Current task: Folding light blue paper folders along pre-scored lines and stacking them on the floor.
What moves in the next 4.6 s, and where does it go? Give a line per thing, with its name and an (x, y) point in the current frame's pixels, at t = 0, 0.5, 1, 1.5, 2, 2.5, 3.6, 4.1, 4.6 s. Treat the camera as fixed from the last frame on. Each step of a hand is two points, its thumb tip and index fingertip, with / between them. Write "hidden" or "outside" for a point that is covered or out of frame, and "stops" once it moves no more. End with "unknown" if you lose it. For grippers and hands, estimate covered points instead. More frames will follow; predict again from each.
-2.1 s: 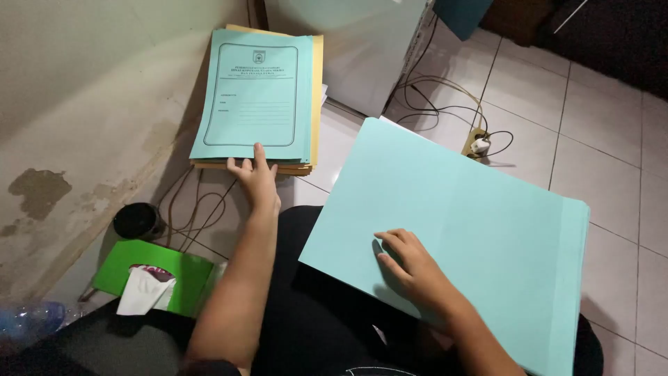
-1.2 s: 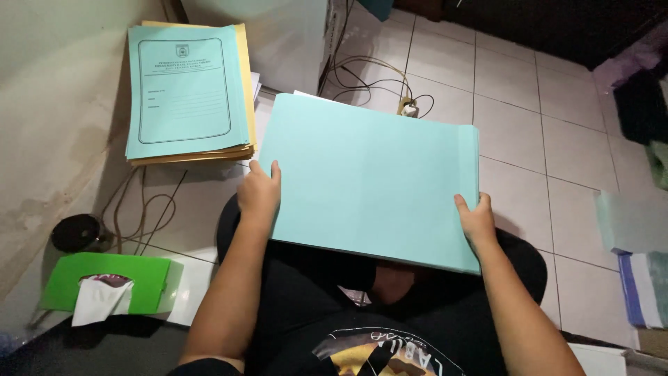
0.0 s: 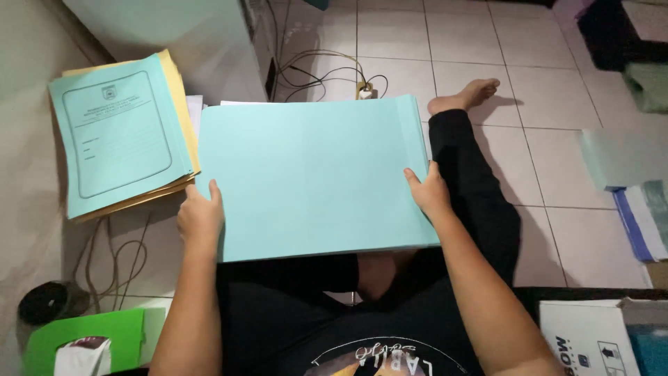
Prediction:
stack of unfolded light blue folders: (316, 180) (333, 187) (335, 188) (334, 186) (328, 189) stops
light blue paper folder: (316, 178) (336, 178) (336, 180) (335, 183) (336, 180) (341, 175) (328, 183) stops
left hand: (210, 184)/(196, 194) (230, 187)/(214, 196) (238, 190)/(217, 197) (372, 347)/(376, 333) (399, 212)/(392, 212) (400, 208)/(405, 200) (415, 199)/(438, 179) (417, 198)/(445, 183) (418, 199)/(443, 183)
right hand: (406, 169)/(426, 166) (427, 182)/(446, 180) (427, 194)/(452, 186) (426, 191)/(451, 186) (425, 212)/(456, 195) (439, 208)/(444, 191) (452, 214)/(452, 206) (453, 209)/(455, 199) (444, 216)/(444, 207)

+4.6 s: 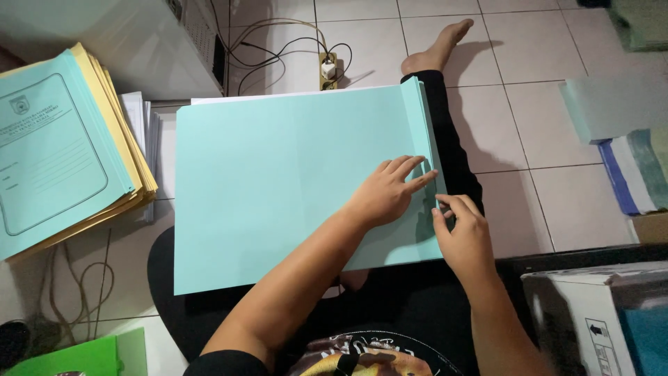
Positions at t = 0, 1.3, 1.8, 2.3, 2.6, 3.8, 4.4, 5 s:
left hand: (408, 188)/(435, 169) (402, 176)/(395, 145) (401, 176)/(395, 142) (393, 174)/(396, 139) (389, 172)/(390, 138) (392, 164)/(389, 135) (402, 112)/(399, 89) (403, 211)/(409, 182)
right hand: (437, 210)/(437, 199) (410, 213)/(412, 182) (402, 154)/(400, 125) (409, 167)/(403, 135) (395, 116)/(389, 90) (400, 140)/(398, 113) (406, 235)/(410, 201) (411, 237)/(421, 223)

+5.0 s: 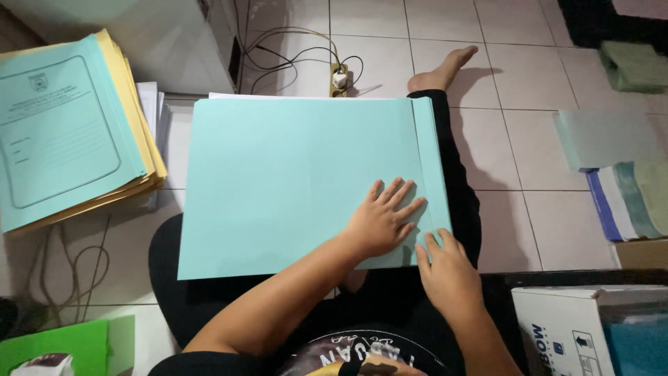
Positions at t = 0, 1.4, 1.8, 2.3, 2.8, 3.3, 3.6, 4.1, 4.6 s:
light blue paper folder: (308, 184) (290, 188) (291, 192) (282, 188) (284, 187) (287, 184) (290, 187) (283, 186) (278, 186)
left hand: (413, 225)/(420, 197) (282, 208)/(260, 190) (299, 205)/(290, 179) (352, 156)/(353, 132) (348, 152)/(345, 127) (348, 152)/(339, 126) (349, 150)/(340, 127) (365, 126)/(363, 103) (333, 150)/(325, 127)
right hand: (419, 251)/(429, 239) (358, 236)/(367, 210) (357, 240)/(370, 205) (359, 221)/(367, 188) (362, 216)/(367, 182) (353, 139)/(356, 113) (354, 144)/(356, 117) (363, 235)/(367, 201) (359, 218)/(363, 186)

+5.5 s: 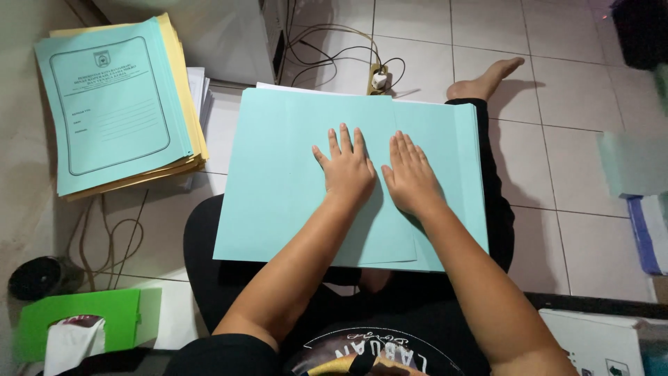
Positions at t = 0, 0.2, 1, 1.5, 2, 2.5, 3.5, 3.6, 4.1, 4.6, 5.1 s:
left hand: (364, 159)/(357, 132) (384, 170)/(383, 141) (328, 120)/(311, 98) (318, 222)/(296, 194) (323, 227)/(300, 199) (402, 150)/(398, 123) (328, 217)/(320, 186) (321, 184)/(309, 159) (319, 128)/(298, 105) (323, 211)/(308, 183) (332, 274)/(329, 203)
right hand: (383, 167)/(394, 139) (384, 215)/(394, 183) (388, 230)/(402, 194) (290, 178)/(286, 146) (363, 121)/(374, 99) (395, 220)/(401, 191) (389, 222)/(401, 190) (388, 222)/(401, 190) (391, 220)/(404, 188) (313, 122)/(323, 94) (356, 142)/(365, 115)

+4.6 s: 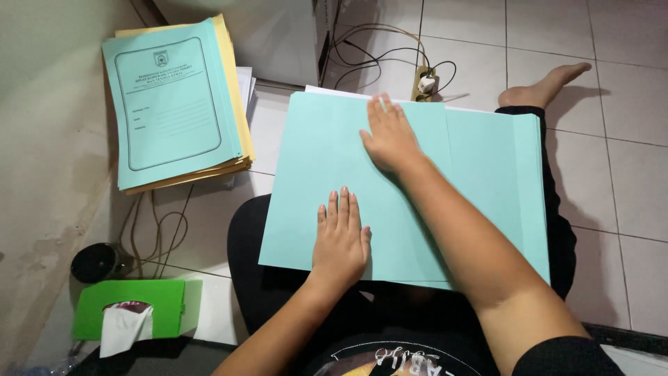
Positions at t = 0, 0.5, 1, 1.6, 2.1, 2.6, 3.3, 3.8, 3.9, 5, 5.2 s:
light blue paper folder: (362, 186) (366, 186) (375, 188) (348, 183) (198, 113) (168, 100) (180, 107) stops
light blue paper folder: (498, 188) (498, 188) (498, 188) (498, 188) (498, 188) (498, 188) (498, 188) (407, 195) (410, 196) (403, 191) (401, 190)
left hand: (367, 227)/(353, 196) (373, 292)/(374, 219) (364, 246)/(376, 217) (326, 238)/(347, 234) (217, 178)/(231, 190) (178, 145)/(177, 162) (464, 214)/(462, 208) (458, 221)/(465, 212) (457, 222)/(466, 211) (496, 229)/(544, 222) (496, 233)/(541, 228)
right hand: (360, 132)/(371, 103) (405, 155)/(416, 127) (499, 259)/(498, 220) (394, 211)/(395, 187) (373, 205)/(365, 200) (369, 207)/(360, 202) (455, 221)/(444, 217) (545, 263)/(548, 248) (542, 261)/(539, 252) (535, 257)/(532, 249) (531, 257)/(532, 247)

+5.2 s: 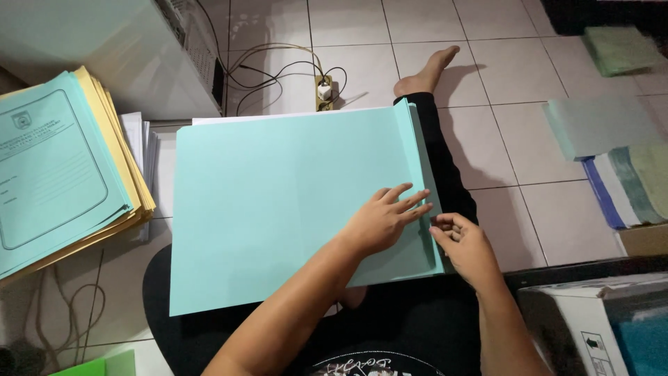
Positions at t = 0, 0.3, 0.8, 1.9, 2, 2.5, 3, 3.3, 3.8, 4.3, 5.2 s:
light blue paper folder: (301, 202) (296, 198) (287, 199) (291, 198) (291, 199) (288, 199) (295, 196) (286, 199) (299, 200) (296, 201) (282, 208)
left hand: (401, 217)/(433, 203) (401, 216)/(432, 205) (398, 212)/(404, 202) (383, 184)/(387, 155) (382, 183)/(386, 155) (383, 177)/(384, 151) (377, 175)/(377, 146) (396, 186)/(395, 154) (393, 131)/(392, 105) (376, 186)/(380, 161) (370, 194)/(367, 167)
right hand: (433, 231)/(434, 221) (431, 228)/(439, 221) (419, 238)/(419, 220) (395, 155)/(394, 129) (395, 157)/(394, 131) (406, 200)/(406, 171) (389, 135)/(390, 111) (406, 214)/(407, 187) (402, 264)/(421, 228) (388, 147)/(388, 122) (422, 267)/(426, 252)

